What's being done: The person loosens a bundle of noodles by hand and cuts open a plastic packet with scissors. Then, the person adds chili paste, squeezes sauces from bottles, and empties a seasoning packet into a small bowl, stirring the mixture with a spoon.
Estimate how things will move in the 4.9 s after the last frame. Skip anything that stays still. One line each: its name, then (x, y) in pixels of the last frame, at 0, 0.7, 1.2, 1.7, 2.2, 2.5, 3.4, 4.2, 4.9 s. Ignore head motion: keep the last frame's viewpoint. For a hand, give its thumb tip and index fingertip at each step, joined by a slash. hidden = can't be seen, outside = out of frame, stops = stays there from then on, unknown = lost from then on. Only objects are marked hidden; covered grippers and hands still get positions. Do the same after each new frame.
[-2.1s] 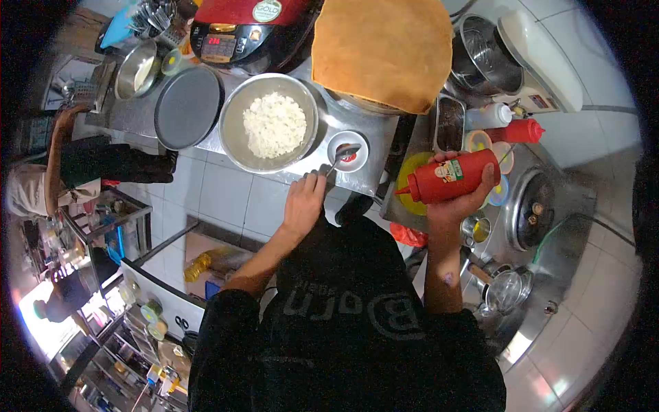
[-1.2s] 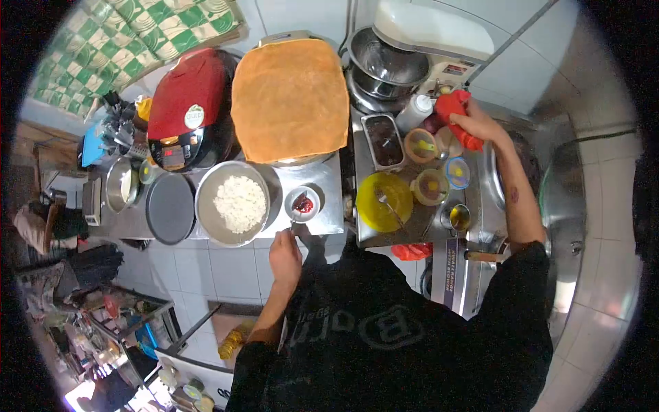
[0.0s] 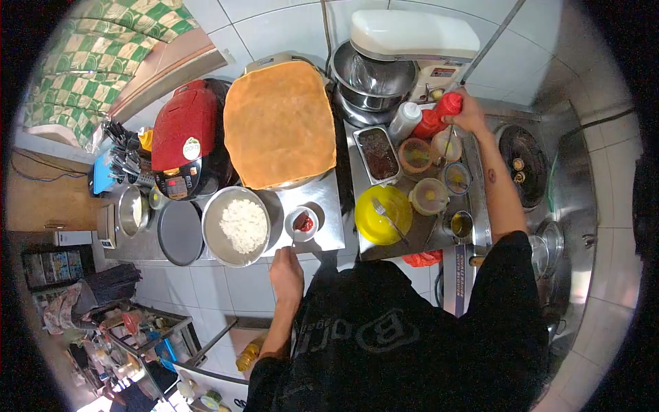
plain red squeeze bottle: (445, 110) (498, 101) (358, 186) (360, 186) (356, 189) (349, 188) (345, 190) (347, 185) (354, 191)
small metal spoon: (297, 233) (294, 239) (292, 244) (290, 250) (291, 243) (288, 243) (287, 242) stops
left hand: (292, 252)/(291, 253) (290, 257)/(297, 259) (285, 260)/(296, 263) (283, 265)/(294, 267) (285, 258)/(294, 260) (283, 256)/(292, 257) (282, 256)/(291, 257) (283, 254)/(292, 255) (280, 256)/(286, 259)
right hand: (444, 118)/(451, 93) (509, 82)/(517, 66) (377, 206)/(349, 209) (326, 217)/(324, 193) (318, 219)/(328, 197) (309, 217)/(324, 194) (305, 221)/(324, 192) (305, 214)/(321, 190) (321, 209)/(332, 193)

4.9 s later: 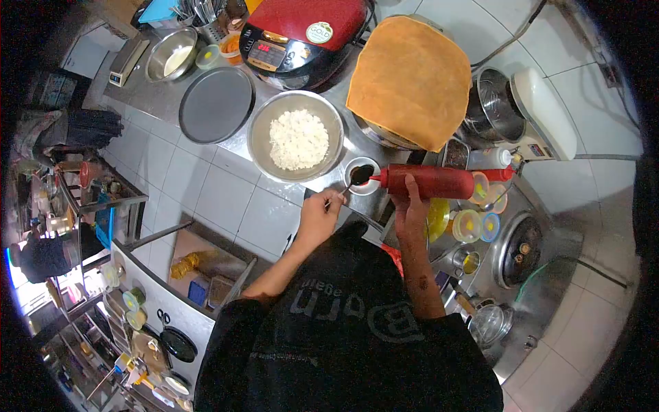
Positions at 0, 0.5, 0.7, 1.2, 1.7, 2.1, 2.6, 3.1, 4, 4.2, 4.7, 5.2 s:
plain red squeeze bottle: (427, 181) (460, 204) (496, 222) (530, 201) (525, 179) (507, 176) (514, 179) (514, 179) hidden hidden hidden hidden
small metal spoon: (351, 183) (356, 182) (359, 181) (372, 183) (373, 183) (369, 182) (372, 177) (325, 247) (248, 353) (231, 388) outside (177, 385)
small white bowl: (361, 176) (361, 176) (361, 176) (361, 176) (361, 176) (361, 176) (361, 176) (327, 229) (260, 327) (243, 366) (214, 403) (185, 381)
left hand: (339, 196)/(340, 202) (338, 205)/(341, 196) (341, 205)/(346, 194) (357, 199)/(357, 196) (359, 198)/(359, 194) (357, 197)/(356, 194) (366, 200)/(370, 175) (363, 194)/(351, 162) (280, 336)/(239, 330) (256, 371)/(228, 372) (221, 406)/(207, 408) (190, 385)/(178, 384)
right hand: (408, 179)/(418, 171) (482, 202)/(463, 189) (526, 229)/(501, 220) (543, 197)/(537, 212) (530, 169)/(532, 181) (517, 164)/(521, 167) (364, 202)/(362, 184) (370, 180)/(370, 180) (249, 334)/(254, 330) (229, 377)/(233, 373) (205, 411)/(207, 407) (178, 381)/(179, 378)

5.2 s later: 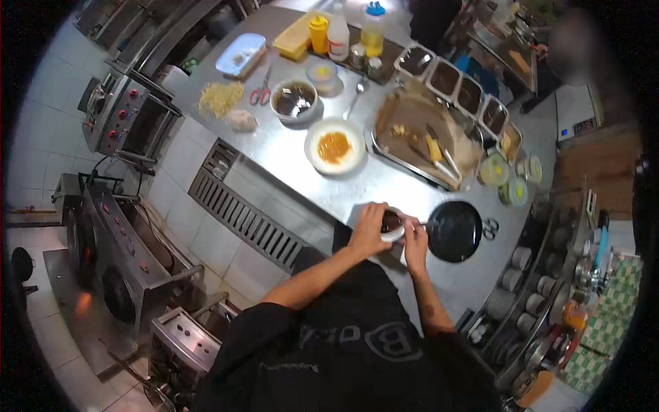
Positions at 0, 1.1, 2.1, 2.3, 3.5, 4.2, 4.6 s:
small metal spoon: (407, 224) (398, 190) (398, 190) (400, 192) (412, 202) (380, 182) (378, 183)
small white bowl: (389, 224) (388, 210) stops
green and white seasoning packet: hidden (332, 20) outside (299, 6) (417, 257) (405, 216) (403, 213)
left hand: (389, 240)/(386, 204) (332, 15)/(338, 11) outside (297, 3)/(299, 4) (425, 205)/(420, 200) (385, 172)/(383, 178) (382, 173)/(382, 178)
right hand: (407, 222)/(400, 217) (410, 246)/(419, 254) (389, 100)/(403, 102) (302, 36)/(326, 31) (411, 264)/(410, 261) (399, 222)/(402, 223) (398, 219)/(402, 219)

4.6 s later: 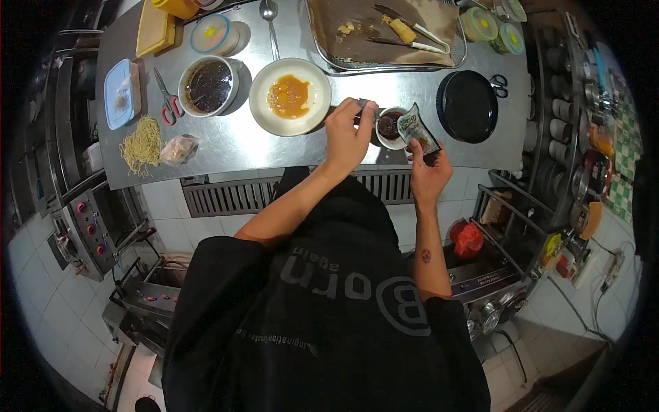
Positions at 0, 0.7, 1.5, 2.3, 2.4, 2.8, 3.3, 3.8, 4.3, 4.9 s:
small metal spoon: (371, 115) (369, 115) (370, 117) (372, 117) (372, 116) (374, 116) (378, 116) (309, 95) (344, 95) (362, 96)
green and white seasoning packet: (417, 131) (411, 131) (411, 132) (414, 132) (414, 133) (414, 132) (426, 136) (366, 135) hidden outside
left hand: (371, 106)/(373, 109) (370, 105)/(372, 108) (371, 108)/(373, 111) (374, 109)/(374, 112) (374, 109)/(374, 112) (376, 109)/(378, 111) (375, 110)/(370, 117) (293, 111)/(298, 74) unknown
right hand: (416, 142)/(419, 138) (413, 141)/(417, 138) (413, 144)/(417, 139) (416, 142)/(422, 134) (415, 142)/(421, 134) (417, 143)/(421, 137) (432, 150)/(428, 142) (375, 126)/(342, 115) (314, 58)/(304, 58) (355, 102)/(365, 92)

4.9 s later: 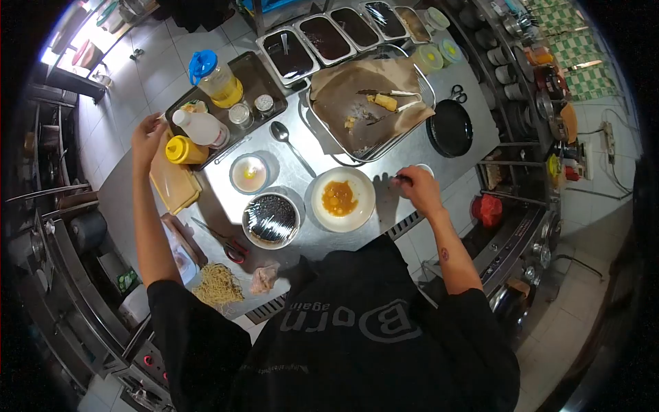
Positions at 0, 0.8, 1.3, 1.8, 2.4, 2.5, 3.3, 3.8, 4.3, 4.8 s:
small metal spoon: (403, 179) (443, 182) (440, 180) (435, 171) (442, 187) (443, 183) (440, 172) (440, 172) (440, 172) hidden
left hand: (163, 123)/(158, 115) (420, 214)/(412, 206) (416, 187)/(400, 172) (424, 195)/(406, 172) (411, 189)/(400, 173) (412, 189)/(402, 173) (403, 223)/(396, 217) (305, 321)/(302, 318) (248, 360)/(250, 358) (225, 369)/(230, 371)
right hand: (398, 184)/(399, 172) (450, 179)/(446, 180) (452, 171)/(445, 169) (449, 162)/(443, 159) (447, 187)/(447, 186) (449, 184)/(448, 182) (444, 178)/(439, 179) (332, 292)/(323, 284) (256, 310)/(238, 303) (143, 351)/(137, 352)

